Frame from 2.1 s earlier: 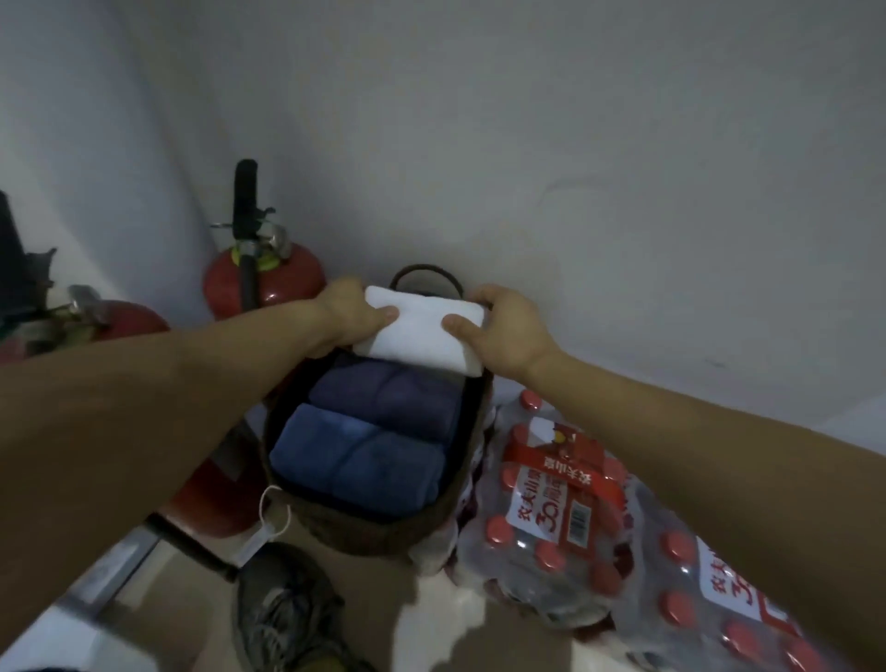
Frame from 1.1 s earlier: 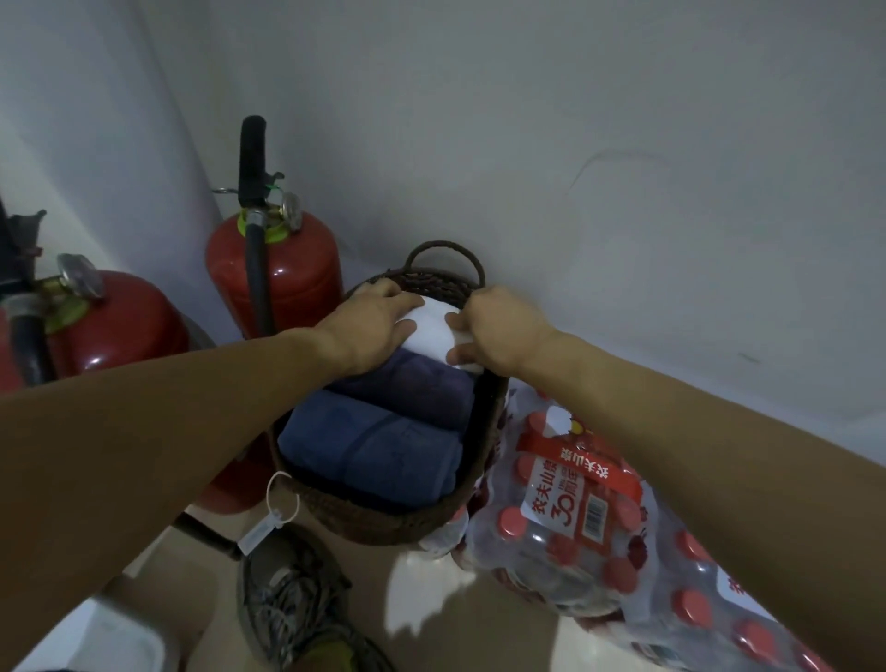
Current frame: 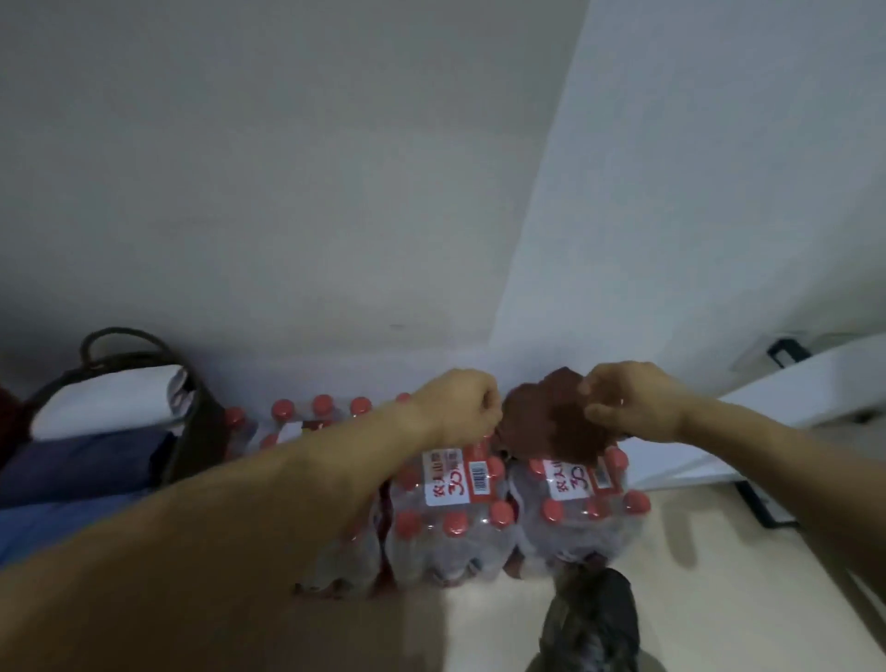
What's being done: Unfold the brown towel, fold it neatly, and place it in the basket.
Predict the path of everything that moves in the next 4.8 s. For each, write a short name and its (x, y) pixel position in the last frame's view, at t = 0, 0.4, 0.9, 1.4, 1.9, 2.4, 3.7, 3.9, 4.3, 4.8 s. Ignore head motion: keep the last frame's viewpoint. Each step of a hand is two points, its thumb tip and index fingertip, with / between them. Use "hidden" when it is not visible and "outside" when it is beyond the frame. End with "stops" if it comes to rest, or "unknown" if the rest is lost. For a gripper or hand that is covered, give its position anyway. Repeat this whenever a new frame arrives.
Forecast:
brown towel: (551, 417) (573, 408) (564, 425) (391, 495) (384, 481) (392, 468) (385, 507) (390, 496) (393, 491) (386, 505)
left hand: (496, 411)/(491, 408) (570, 446)/(568, 423) (554, 360)/(554, 367) (411, 318)/(411, 339) (341, 383)/(364, 400) (244, 496)/(276, 493) (271, 389)/(260, 415) (294, 388)/(281, 407) (307, 381)/(288, 393) (272, 445)/(261, 461)
right hand: (589, 413)/(584, 400) (595, 456)/(593, 413) (552, 390)/(566, 393) (421, 317)/(430, 342) (437, 296)/(430, 324) (514, 282)/(505, 301) (471, 405)/(469, 422) (469, 390)/(475, 408) (461, 390)/(479, 397) (504, 423)/(508, 436)

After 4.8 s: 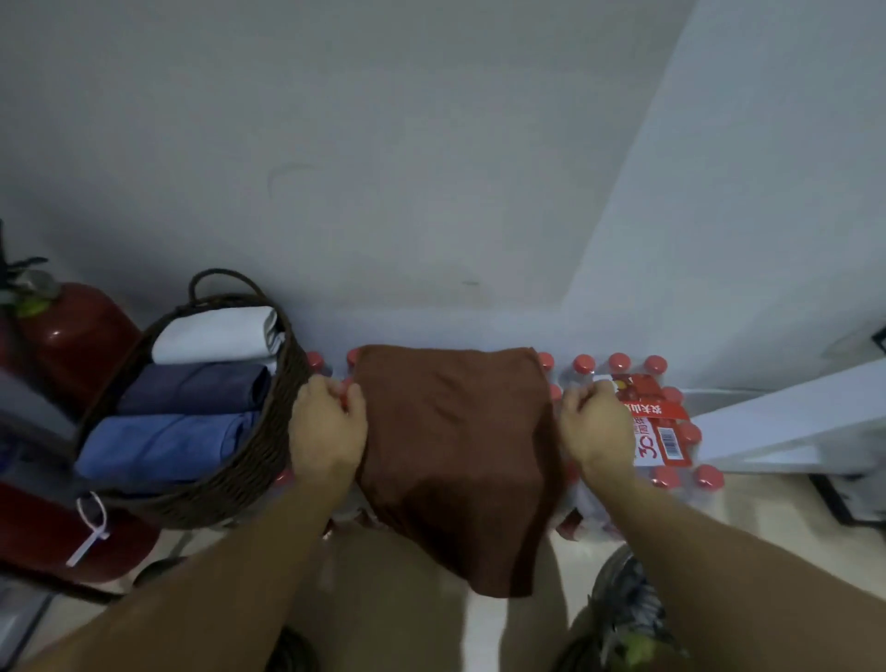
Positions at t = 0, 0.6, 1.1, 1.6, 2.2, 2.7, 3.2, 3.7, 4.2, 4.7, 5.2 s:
brown towel: (457, 450) (456, 455) (452, 456) (456, 463) (458, 436) (456, 450) (448, 457) (462, 448) (492, 478) (467, 441) (457, 430)
left hand: (354, 385)/(343, 399) (386, 502)/(377, 509) (329, 514)/(341, 525) (365, 406)/(350, 386) (389, 526)/(380, 532) (393, 495)/(378, 521) (442, 460)/(453, 417) (466, 378)/(458, 380) (380, 339)/(395, 369) (334, 349)/(350, 376) (356, 333)/(357, 348)
right hand: (575, 385)/(578, 399) (534, 515)/(548, 528) (566, 526)/(576, 537) (561, 394)/(575, 403) (452, 518)/(450, 512) (378, 570)/(401, 536) (439, 416)/(420, 446) (470, 392)/(460, 393) (602, 562)/(585, 539) (593, 369)/(570, 378) (534, 335)/(535, 346)

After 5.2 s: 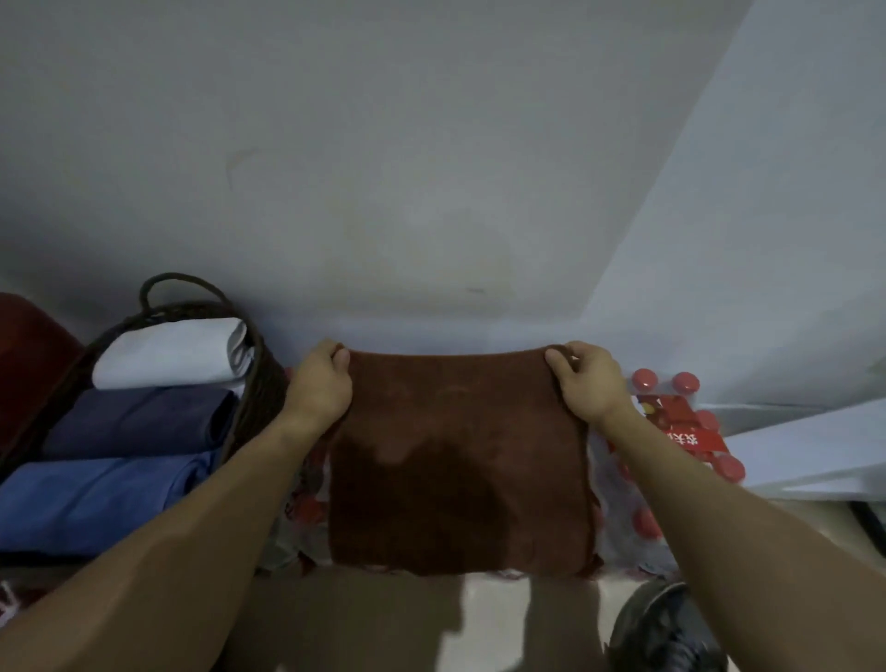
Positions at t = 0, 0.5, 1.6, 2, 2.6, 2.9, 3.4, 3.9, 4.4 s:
brown towel: (460, 461) (458, 469) (486, 596) (480, 589) (463, 490) (459, 472) (458, 478) stops
left hand: (342, 349)/(343, 366) (369, 372)/(355, 364) (312, 565)/(308, 545) (317, 518)/(317, 511) (357, 375)/(345, 394) (367, 358)/(345, 372) (309, 466)/(305, 481) (328, 540)/(341, 551) (334, 553)/(333, 571)
right hand: (550, 351)/(550, 363) (527, 370)/(534, 372) (694, 594)/(702, 559) (707, 581)/(708, 569) (574, 393)/(570, 388) (564, 371)/(566, 365) (594, 456)/(598, 454) (571, 542)/(575, 555) (565, 548)/(561, 549)

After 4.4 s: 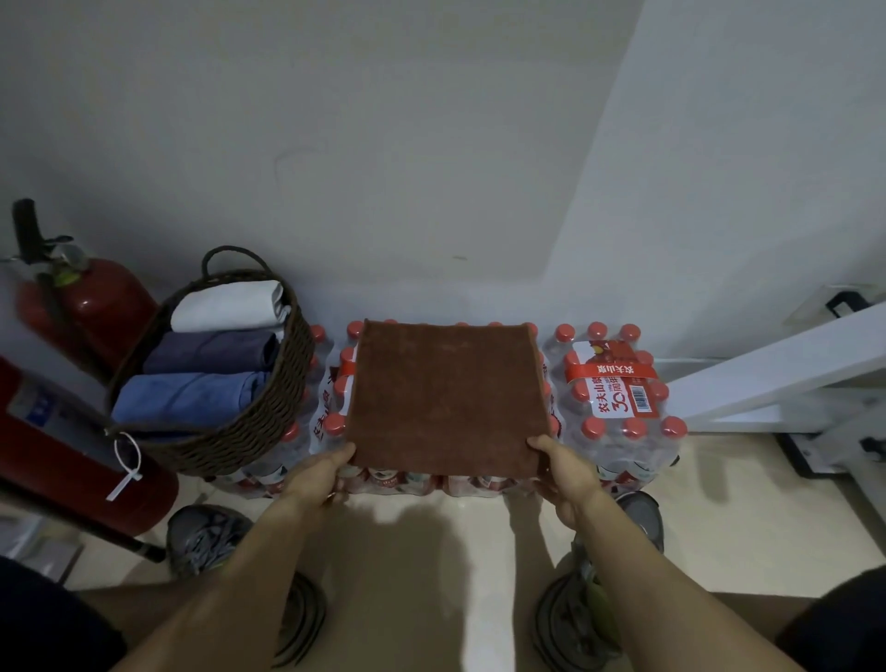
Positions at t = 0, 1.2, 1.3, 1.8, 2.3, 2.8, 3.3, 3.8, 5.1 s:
brown towel: (447, 400) (449, 402) (450, 391) (448, 370) (443, 376) (452, 384) (453, 383) (459, 390) (422, 407)
left hand: (354, 448)/(354, 462) (333, 432)/(353, 411) (345, 441)/(354, 403) (349, 356)/(354, 363) (352, 351)/(348, 355) (388, 361)/(375, 337) (405, 369)/(392, 343) (409, 375)/(395, 348) (397, 395)/(393, 400)
right hand: (527, 443)/(526, 448) (559, 447)/(543, 424) (562, 461)/(542, 420) (557, 355)/(548, 359) (534, 340)/(537, 347) (526, 351)/(547, 369) (513, 358)/(524, 372) (526, 355)/(525, 365) (406, 376)/(393, 372)

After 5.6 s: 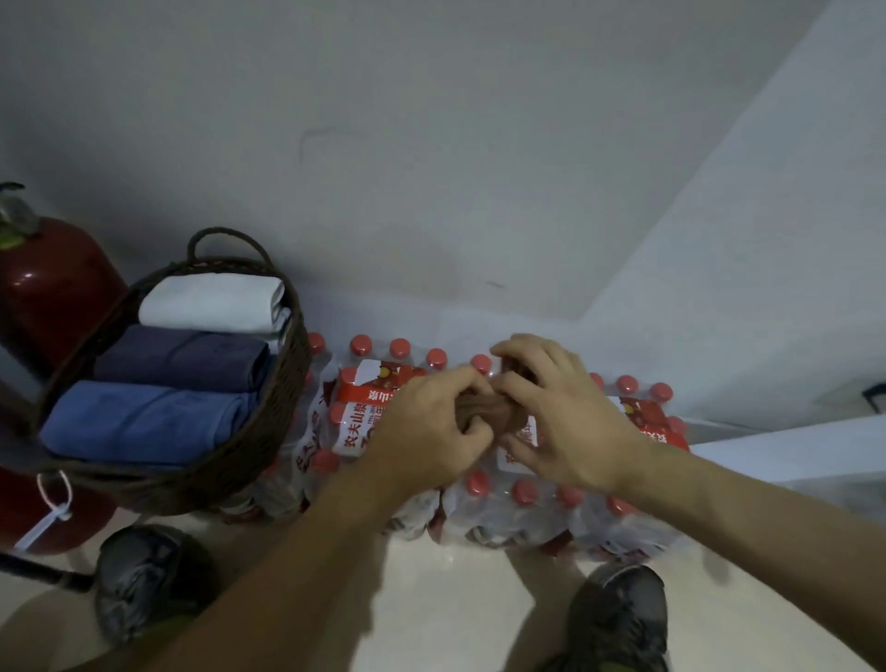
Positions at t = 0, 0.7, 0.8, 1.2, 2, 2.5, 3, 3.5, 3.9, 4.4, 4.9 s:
brown towel: (491, 410) (550, 480) (522, 467) (518, 459) (515, 458) (519, 454) (529, 454) (413, 416) (220, 264) (217, 265) (223, 276)
left hand: (479, 417)/(491, 400) (522, 400)/(528, 401) (502, 399)/(489, 373) (516, 510)/(512, 483) (486, 433)/(469, 438) (490, 425)/(456, 431) (546, 440)/(519, 422) (395, 384)/(394, 358) (178, 230)/(173, 248) (158, 221)/(158, 199) (220, 275)/(224, 251)
right hand: (511, 440)/(493, 386) (578, 414)/(570, 412) (580, 410)/(591, 402) (540, 527)/(527, 481) (550, 456)/(551, 445) (552, 448)/(557, 435) (562, 488)/(558, 425) (444, 446)/(440, 423) (266, 242)/(294, 243) (275, 261)/(276, 257) (233, 266)/(227, 262)

